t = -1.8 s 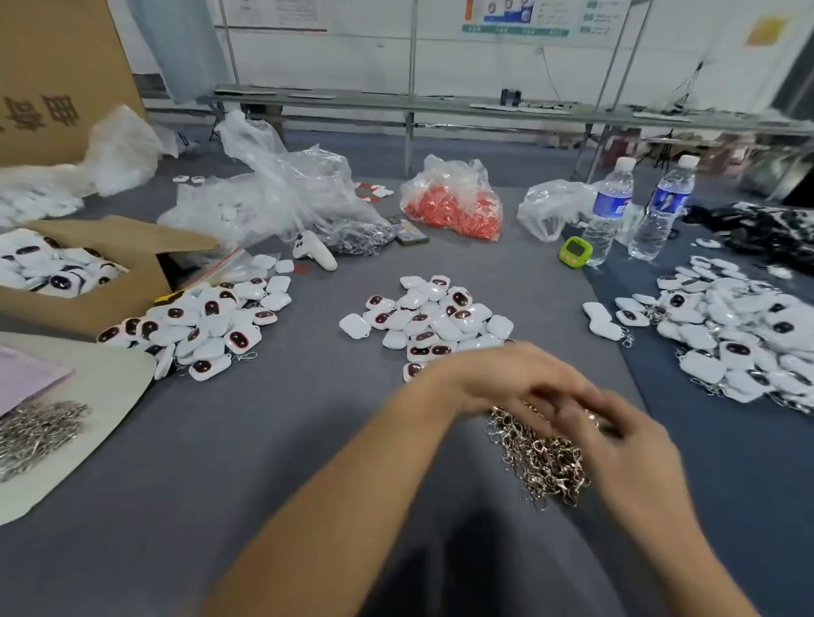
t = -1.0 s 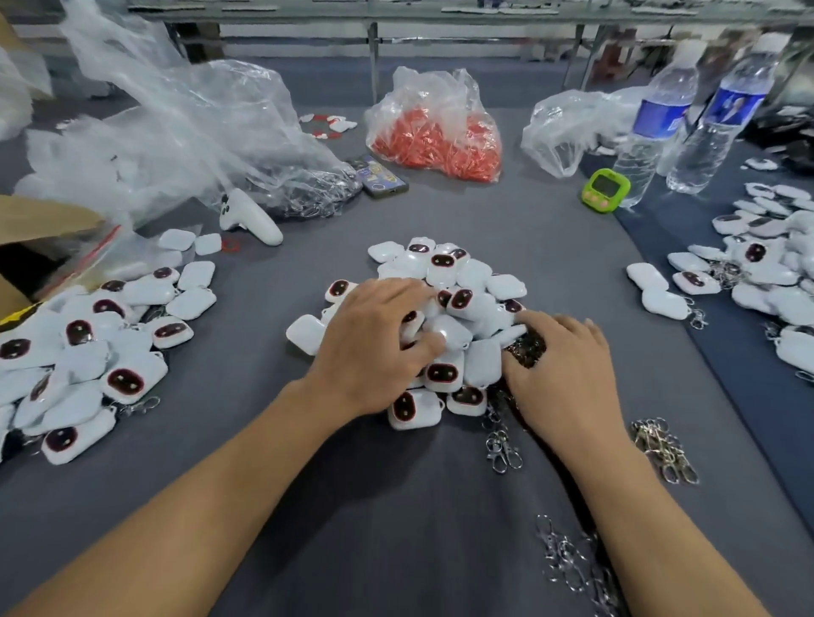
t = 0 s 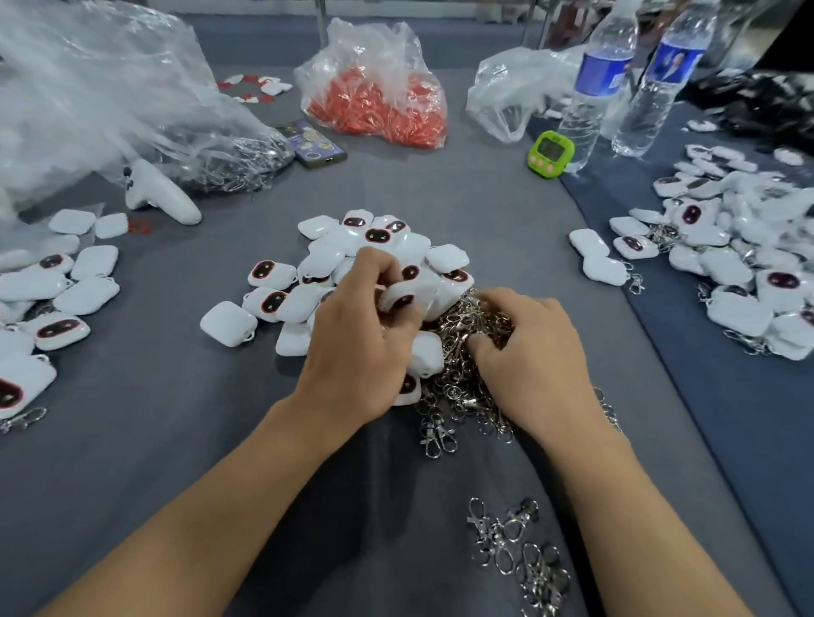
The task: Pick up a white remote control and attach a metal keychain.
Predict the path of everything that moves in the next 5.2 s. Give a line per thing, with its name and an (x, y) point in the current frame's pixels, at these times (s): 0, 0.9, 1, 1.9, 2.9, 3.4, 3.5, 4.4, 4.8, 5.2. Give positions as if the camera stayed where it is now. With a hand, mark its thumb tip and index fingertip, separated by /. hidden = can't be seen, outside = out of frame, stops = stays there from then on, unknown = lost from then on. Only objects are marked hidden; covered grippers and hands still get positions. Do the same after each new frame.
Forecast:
white remote control: (407, 295) (403, 326) (398, 324) (375, 326) (377, 309) (475, 300) (472, 307) (427, 316) (486, 324) (447, 340)
metal keychain clasp: hidden (440, 322) (436, 319) (422, 324) hidden hidden hidden (368, 330) (393, 343) (407, 354)
heap of metal keychains: (471, 356) (471, 356) (471, 356) (471, 356) (471, 356) (471, 356) (471, 356) (471, 356) (559, 358) (555, 364)
left hand: (417, 300)/(401, 287) (447, 323)/(447, 303) (441, 321)/(438, 310) (415, 326)/(420, 322) (416, 305)/(421, 300) (389, 302)/(393, 306) (401, 312)/(399, 310) (367, 331)/(368, 335) (379, 330)/(379, 331) (402, 356)/(402, 353)
right hand: (475, 333)/(464, 298) (455, 335)/(444, 298) (452, 331)/(447, 304) (427, 322)/(425, 331) (387, 349)/(373, 319) (450, 322)/(448, 309) (448, 328)/(445, 318) (409, 332)/(401, 317) (472, 339)/(465, 331) (432, 361)/(429, 330)

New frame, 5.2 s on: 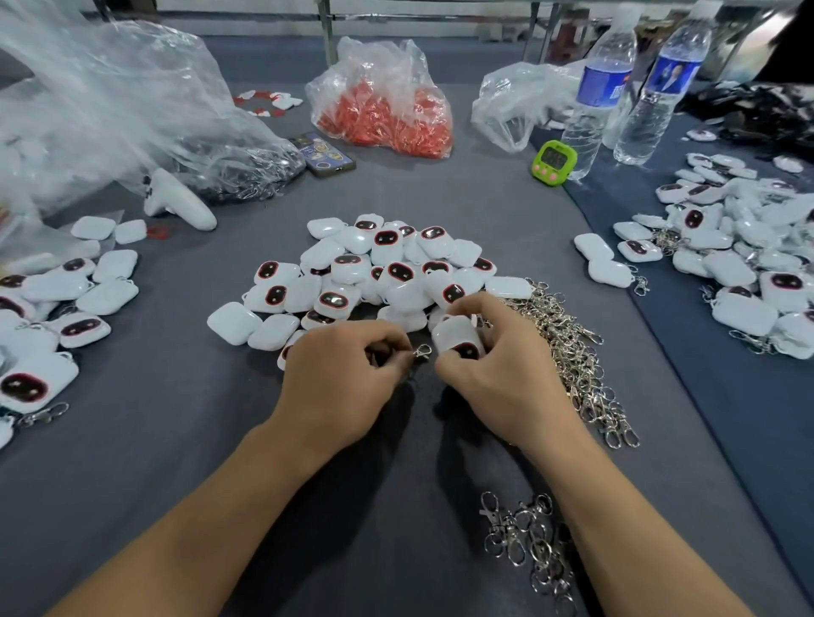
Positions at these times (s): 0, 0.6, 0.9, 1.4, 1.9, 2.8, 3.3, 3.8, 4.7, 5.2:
white remote control: (458, 338) (474, 344) (476, 345) (476, 344) (449, 347) (459, 346) (452, 342) (440, 331) (456, 327) (454, 328)
metal keychain clasp: (418, 352) (425, 358) (428, 361) (400, 340) (413, 358) (428, 348) (418, 347) (419, 349) (421, 353) (424, 335)
left hand: (413, 354)/(414, 351) (420, 345)/(430, 343) (419, 356)/(429, 352) (386, 334)/(392, 339) (414, 369)/(420, 356) (425, 353)/(431, 340) (424, 353)/(418, 352) (400, 340)/(395, 355) (427, 326)/(443, 344) (428, 336)/(424, 359)
right hand: (443, 359)/(440, 328) (433, 349)/(432, 349) (435, 349)/(431, 350) (453, 353)/(454, 323) (454, 348)/(449, 333) (465, 344)/(446, 329) (459, 338)/(444, 329) (440, 331)/(429, 313) (461, 325)/(446, 306) (468, 316)/(455, 300)

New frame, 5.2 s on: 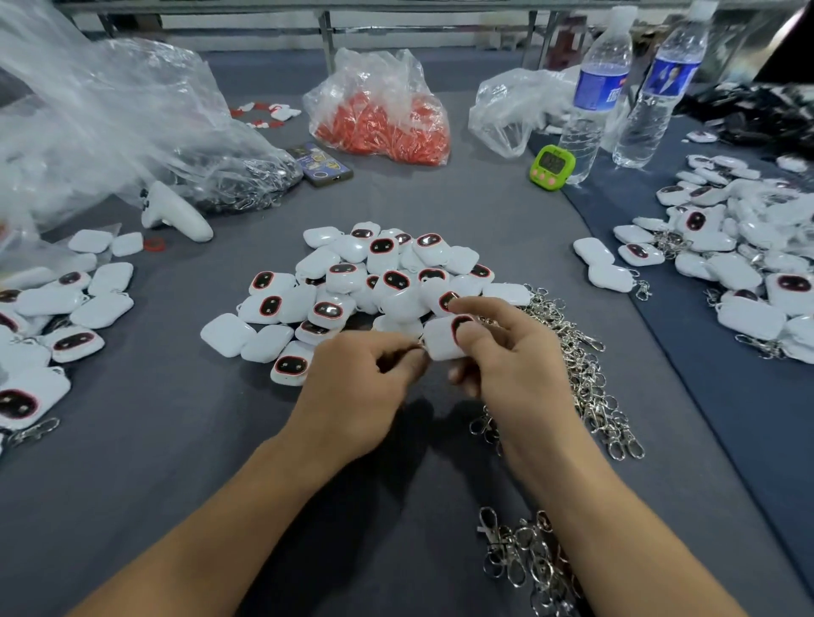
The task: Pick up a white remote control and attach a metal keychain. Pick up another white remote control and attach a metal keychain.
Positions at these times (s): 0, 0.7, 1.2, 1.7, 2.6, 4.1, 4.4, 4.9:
white remote control: (449, 337) (455, 353) (471, 342) (606, 252) (693, 255) stops
white remote control: hidden hidden (450, 328) (450, 328) (447, 347) (495, 325) (467, 350) (468, 349)
metal keychain clasp: (418, 345) (409, 356) (435, 352) (557, 222) hidden hidden hidden hidden
metal keychain clasp: hidden hidden hidden hidden hidden (405, 357) (422, 355) (417, 359)
left hand: (423, 345)/(419, 369) (415, 370)/(412, 359) (427, 354)/(439, 340) (430, 351)/(441, 341) (424, 375)/(439, 321) (408, 339)/(413, 335) (412, 352)/(426, 332) (420, 357)/(425, 350)
right hand: (463, 325)/(450, 308) (455, 363)/(440, 338) (471, 354)/(451, 336) (570, 281)/(568, 266) (457, 328)/(451, 339) (473, 336)/(462, 325) (426, 358)/(422, 347) (433, 358)/(427, 348)

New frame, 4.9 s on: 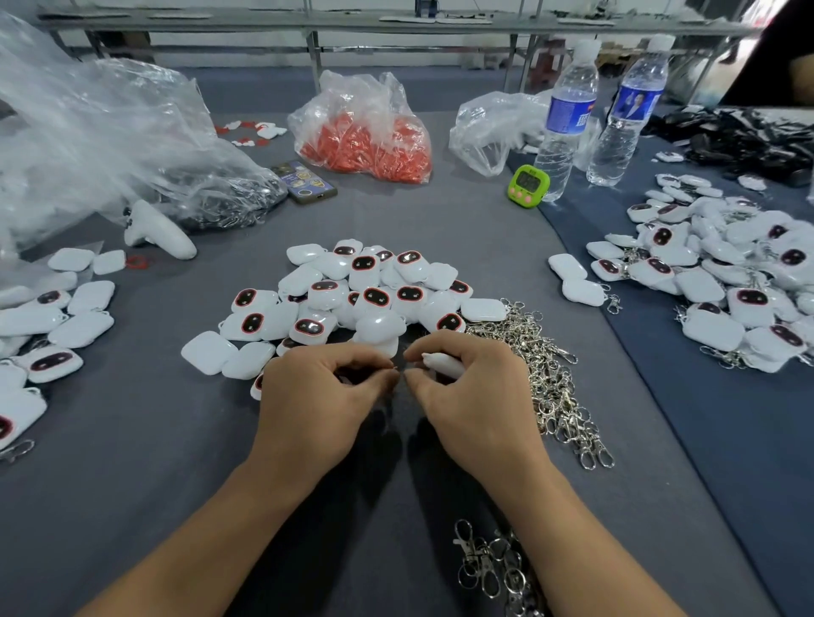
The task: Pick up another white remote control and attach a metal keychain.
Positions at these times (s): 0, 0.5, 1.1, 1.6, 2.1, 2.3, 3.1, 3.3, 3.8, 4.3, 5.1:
white remote control: (444, 364) (450, 361) (442, 367) (435, 359) (428, 370) (428, 372) (434, 364) (434, 361) (432, 358) stops
metal keychain clasp: (396, 374) (409, 379) (405, 382) (404, 372) (406, 377) (407, 379) (412, 388) (406, 383) (403, 364) (400, 369) (408, 368)
left hand: (399, 372)/(402, 365) (400, 376)/(410, 359) (402, 380)/(409, 381) (403, 397)/(398, 394) (403, 398)/(410, 386) (404, 397)/(408, 385) (416, 375)/(421, 365) (416, 374)/(410, 374) (412, 373)/(418, 353) (401, 371)/(399, 374) (406, 370)/(410, 389)
right hand: (411, 373)/(405, 364) (416, 364)/(409, 368) (406, 373)/(399, 374) (422, 370)/(415, 354) (418, 377)/(418, 367) (419, 383)/(417, 372) (428, 364)/(420, 355) (428, 363)/(422, 350) (425, 358)/(419, 347) (423, 361)/(417, 347) (430, 358)/(423, 345)

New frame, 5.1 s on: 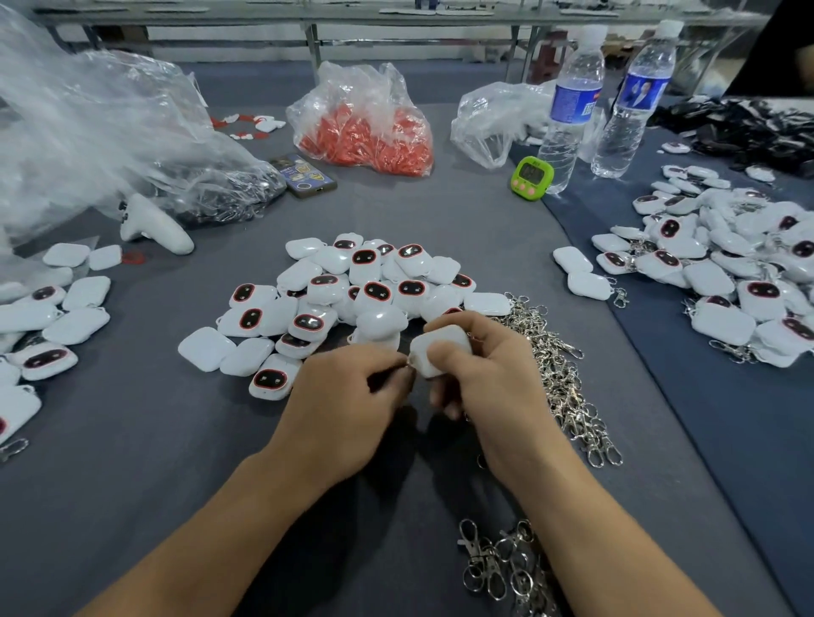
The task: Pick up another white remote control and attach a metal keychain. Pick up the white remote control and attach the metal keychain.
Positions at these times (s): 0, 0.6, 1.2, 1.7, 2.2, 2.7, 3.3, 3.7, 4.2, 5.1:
white remote control: (440, 350) (434, 354) (441, 354) (505, 307) (766, 317) stops
white remote control: hidden hidden hidden hidden hidden (375, 343) (377, 361) (379, 361) (409, 372) (463, 370)
metal keychain clasp: (410, 364) (404, 366) (440, 351) (470, 338) hidden hidden hidden hidden hidden hidden
metal keychain clasp: hidden hidden hidden hidden hidden hidden (506, 343) (415, 378) stops
left hand: (408, 366)/(412, 385) (403, 375)/(387, 395) (406, 368)/(406, 379) (415, 373)/(411, 340) (397, 365)/(392, 304) (381, 350)/(379, 338) (408, 357)/(379, 323) (397, 372)/(386, 319) (390, 339)/(411, 343) (406, 370)/(411, 353)
right hand: (433, 354)/(425, 340) (425, 360)/(416, 343) (430, 363)/(427, 351) (497, 316)/(493, 294) (453, 361)/(450, 306) (471, 367)/(476, 313) (488, 338)/(478, 341) (425, 362)/(418, 355) (395, 375)/(381, 360) (412, 378)/(410, 374)

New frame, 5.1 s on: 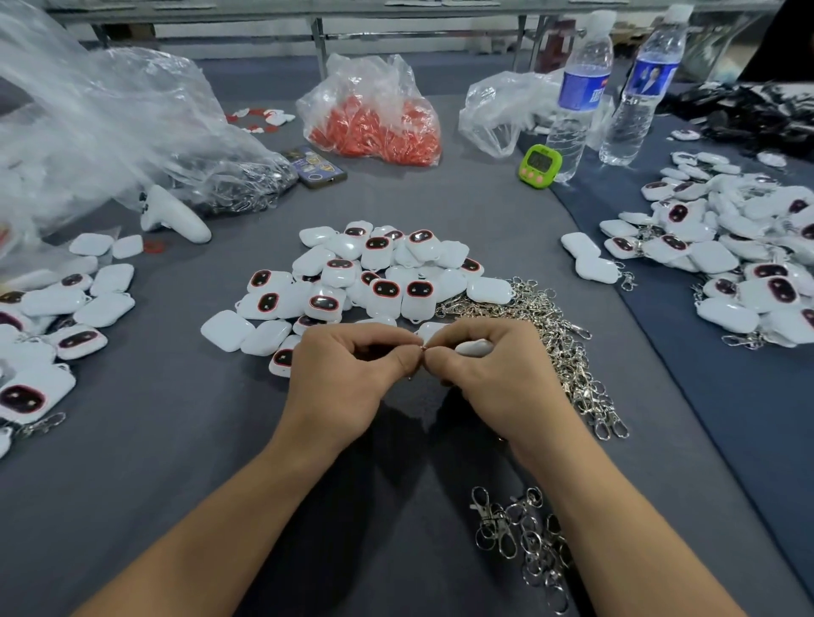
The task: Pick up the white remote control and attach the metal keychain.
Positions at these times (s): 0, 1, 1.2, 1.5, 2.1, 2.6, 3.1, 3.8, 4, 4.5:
white remote control: (473, 347) (461, 353) (454, 357) (468, 352) (463, 354) (479, 342) (480, 345) (464, 343) (454, 342) (441, 353)
metal keychain clasp: (421, 356) (420, 363) (418, 376) (424, 360) (420, 370) (428, 350) (429, 364) (405, 353) (414, 365) hidden
left hand: (418, 347)/(424, 330) (409, 352)/(429, 316) (407, 356)/(427, 318) (418, 344)/(430, 336) (409, 355)/(422, 332) (423, 344)/(432, 330) (424, 362)/(435, 348) (405, 357)/(402, 358) (417, 377)/(416, 372) (412, 378)/(420, 366)
right hand: (424, 356)/(423, 351) (423, 354)/(420, 346) (427, 364)/(413, 353) (432, 353)/(424, 354) (428, 355)/(420, 347) (432, 340)/(427, 332) (430, 358)/(425, 347) (455, 357)/(449, 322) (448, 351)/(439, 337) (444, 354)/(429, 343)

